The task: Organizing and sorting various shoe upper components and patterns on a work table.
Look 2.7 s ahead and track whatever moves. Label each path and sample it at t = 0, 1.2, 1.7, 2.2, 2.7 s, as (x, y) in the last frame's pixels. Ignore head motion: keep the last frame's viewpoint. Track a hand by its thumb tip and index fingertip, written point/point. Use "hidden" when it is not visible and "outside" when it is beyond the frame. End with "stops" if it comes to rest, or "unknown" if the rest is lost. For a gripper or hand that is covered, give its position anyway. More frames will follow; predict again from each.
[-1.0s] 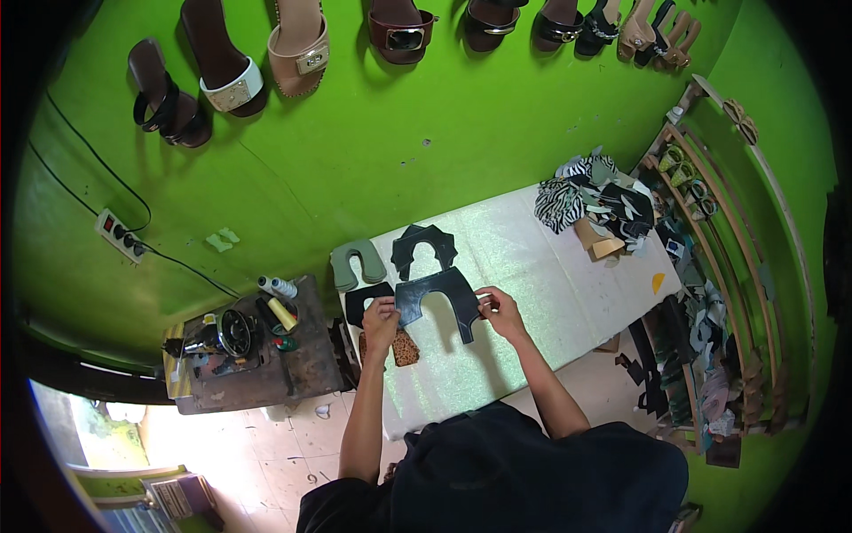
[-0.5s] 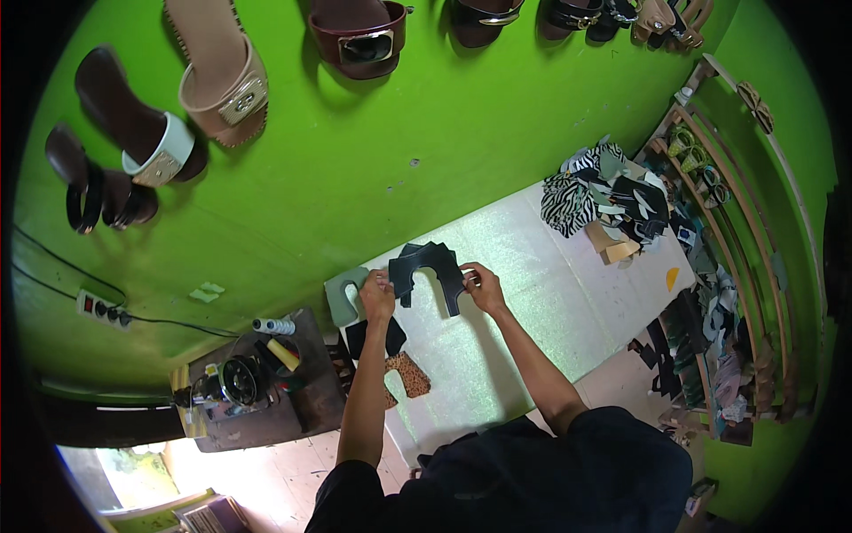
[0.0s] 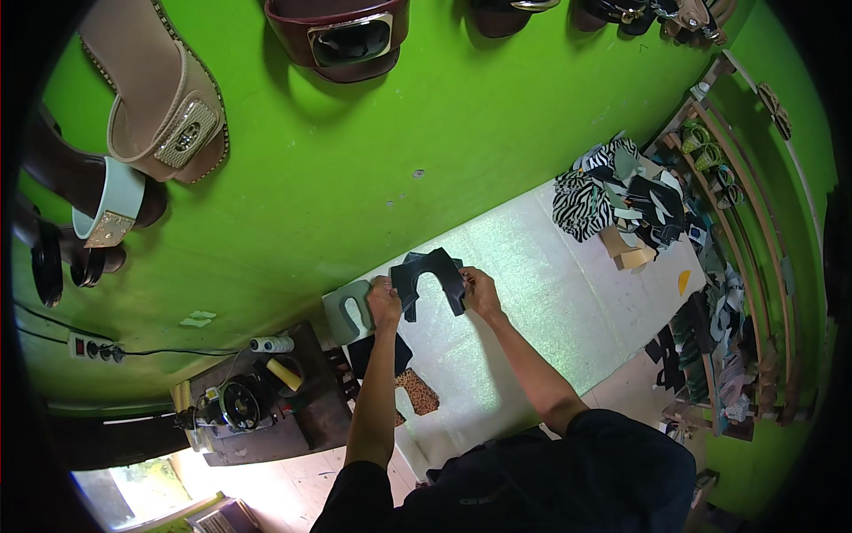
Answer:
left hand: (393, 292)/(389, 282) (417, 297)/(400, 273) (435, 359)/(433, 342) (541, 366)/(539, 345) (642, 346)/(632, 327)
right hand: (468, 283)/(460, 272) (452, 303)/(466, 274) (494, 352)/(505, 323) (591, 369)/(603, 344) (665, 358)/(673, 338)

